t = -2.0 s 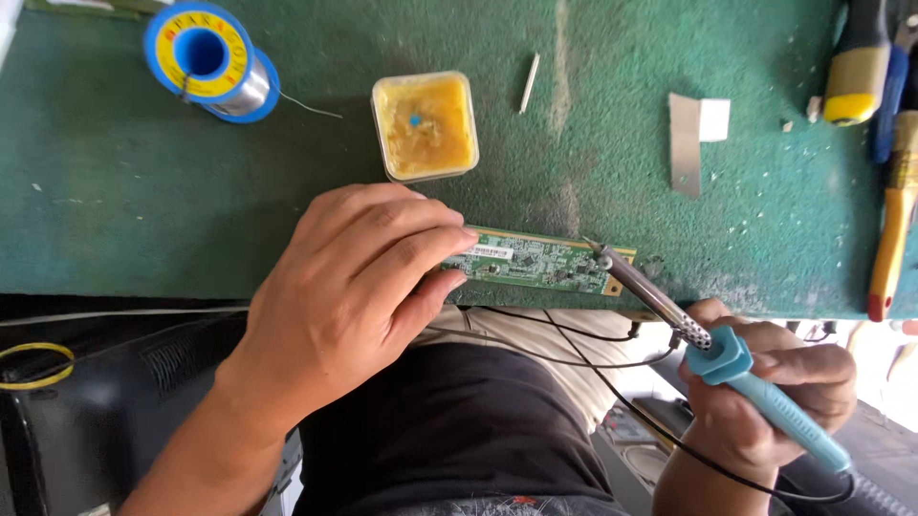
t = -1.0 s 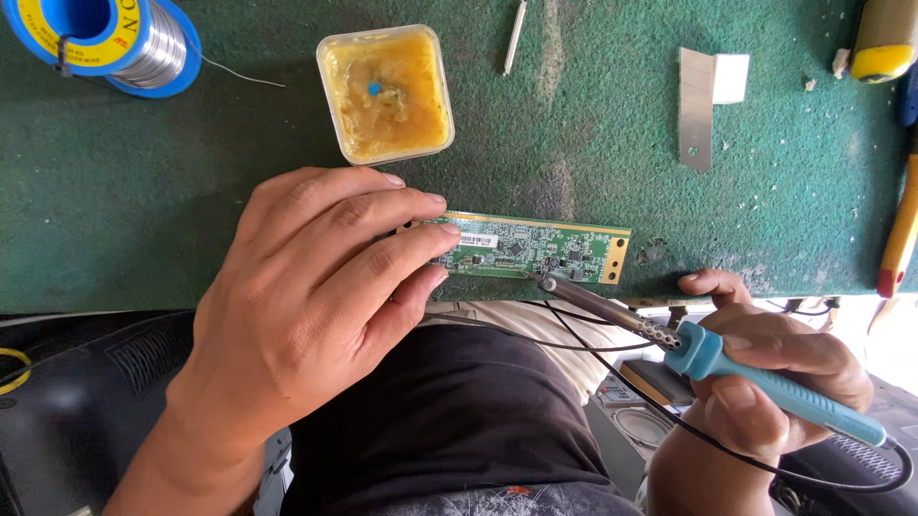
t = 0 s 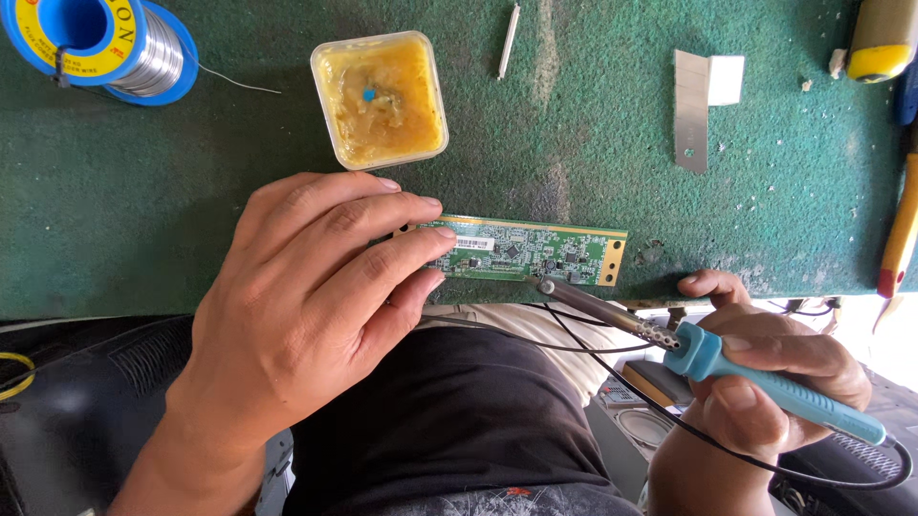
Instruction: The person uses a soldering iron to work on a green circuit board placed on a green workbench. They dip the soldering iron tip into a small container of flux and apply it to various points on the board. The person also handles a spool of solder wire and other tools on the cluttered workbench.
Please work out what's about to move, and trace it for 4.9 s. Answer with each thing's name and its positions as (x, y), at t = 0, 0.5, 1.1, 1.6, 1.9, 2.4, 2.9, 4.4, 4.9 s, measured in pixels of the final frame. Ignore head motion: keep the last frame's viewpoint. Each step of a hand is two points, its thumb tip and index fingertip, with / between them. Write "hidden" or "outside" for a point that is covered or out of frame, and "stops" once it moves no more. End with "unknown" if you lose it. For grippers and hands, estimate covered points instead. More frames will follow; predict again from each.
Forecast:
left hand: (435, 258)/(443, 236) (435, 255)/(443, 234) (431, 258)/(445, 235) (425, 259)/(431, 261) stops
right hand: (729, 382)/(742, 361) (726, 382)/(737, 359) (750, 378)/(754, 352) (737, 374)/(749, 350) (733, 373)/(748, 350) (732, 373)/(747, 351) (734, 371)/(746, 346) (729, 369)/(740, 345) (724, 373)/(738, 343)

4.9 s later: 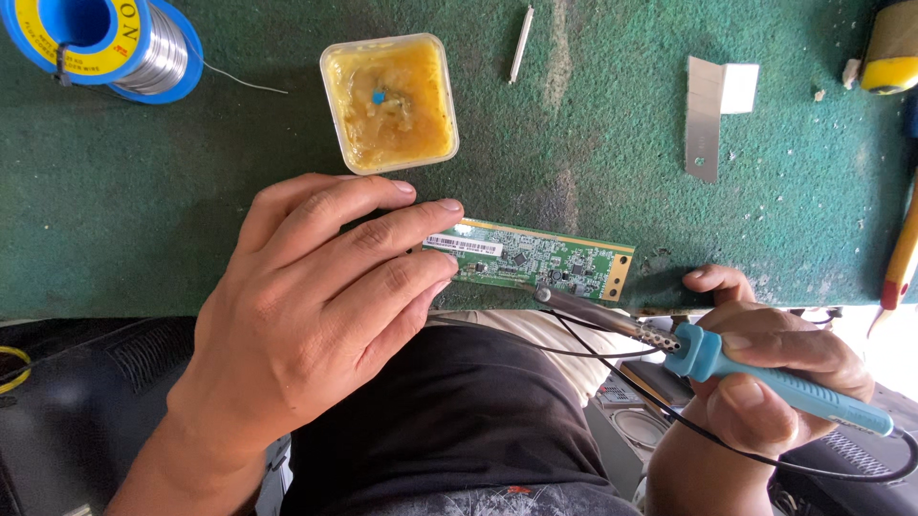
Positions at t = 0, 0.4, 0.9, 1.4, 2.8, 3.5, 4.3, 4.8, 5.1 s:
soldering iron with light blue handle: (701, 354) (702, 353) (702, 357) (701, 355) (697, 355) (703, 355) (719, 360) (796, 342) (762, 397)
left hand: (434, 267)/(440, 265) (434, 267)/(440, 265) (437, 267)/(440, 265) (436, 266)/(438, 267) (434, 263)/(436, 265) (436, 265)/(438, 263) (436, 267)/(438, 265) (470, 361)/(340, 366) (525, 390)/(459, 372)
right hand: (729, 384)/(744, 355) (737, 384)/(748, 361) (732, 384)/(748, 361) (730, 385)/(742, 358) (729, 384)/(739, 362) (733, 385)/(744, 363) (749, 382)/(761, 363) (841, 397)/(846, 353) (745, 437)/(809, 453)

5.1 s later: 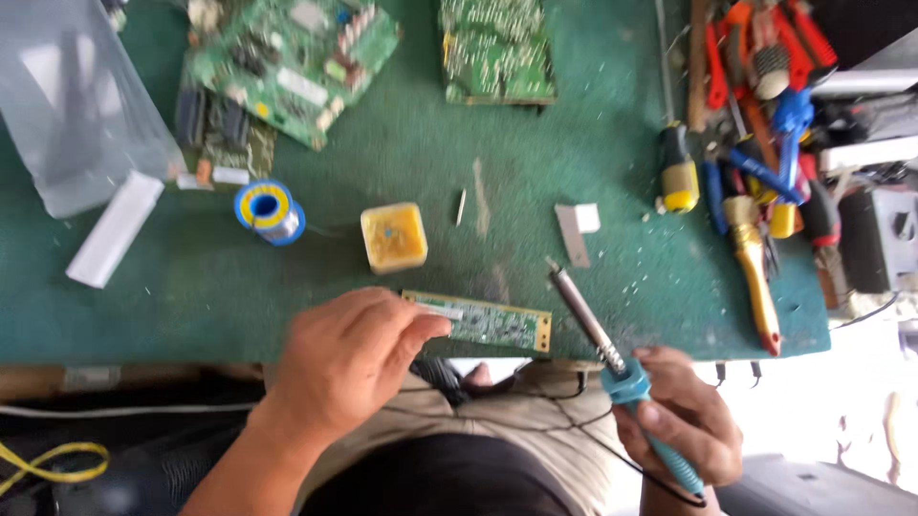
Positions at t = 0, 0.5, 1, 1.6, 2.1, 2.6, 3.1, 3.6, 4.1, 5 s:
soldering iron with light blue handle: (625, 383) (625, 387) (648, 378) (651, 355) (657, 352) (636, 385) (608, 386) (604, 398) (583, 400) (579, 401)
left hand: (446, 334)/(417, 332) (432, 278)/(491, 234) (497, 275)/(455, 270) (483, 244)/(506, 196) (521, 329)/(455, 315) (419, 319)/(411, 305) (397, 310)/(415, 307) (413, 301)/(415, 303) (433, 339)/(423, 306) (439, 345)/(432, 312)
right hand: (629, 419)/(657, 412) (617, 413)/(642, 422) (640, 429)/(659, 429) (688, 378)/(670, 372) (696, 356)/(671, 368) (683, 413)/(675, 393) (629, 402)/(634, 389) (633, 412)/(635, 399) (608, 411)/(607, 403) (601, 419)/(597, 403)

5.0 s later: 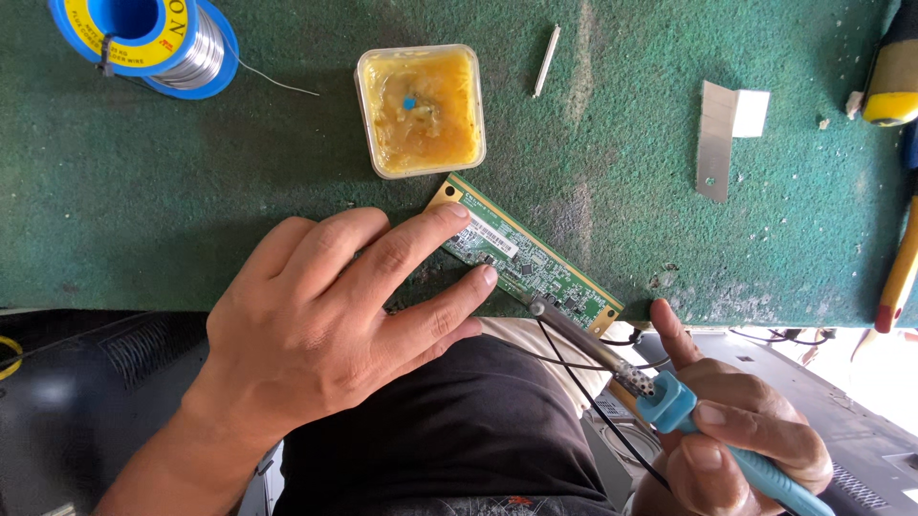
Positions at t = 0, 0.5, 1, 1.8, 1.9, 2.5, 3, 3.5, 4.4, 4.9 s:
soldering iron with light blue handle: (670, 403) (670, 401) (671, 398) (670, 397) (671, 397) (682, 399) (670, 377) (710, 399) (706, 374) (697, 371)
narrow green circuit board with barcode label: (518, 255) (521, 254) (521, 256) (522, 254) (523, 254) (520, 254) (520, 254) (520, 254) (534, 242) (536, 244)
left hand: (489, 316)/(484, 267) (493, 321)/(489, 270) (494, 325)/(484, 269) (492, 321)/(485, 269) (495, 321)/(486, 269) (474, 308)/(432, 296) (430, 243)/(509, 181) (431, 211)/(442, 190) (489, 235)/(476, 225) (482, 232)/(476, 218)
right hand: (701, 436)/(702, 418) (710, 438)/(702, 424) (713, 436)/(713, 421) (708, 433)/(709, 422) (715, 438)/(712, 425) (727, 441)/(753, 411) (654, 425)/(701, 433) (665, 432)/(700, 429) (740, 403)/(750, 388) (729, 403)/(737, 385)

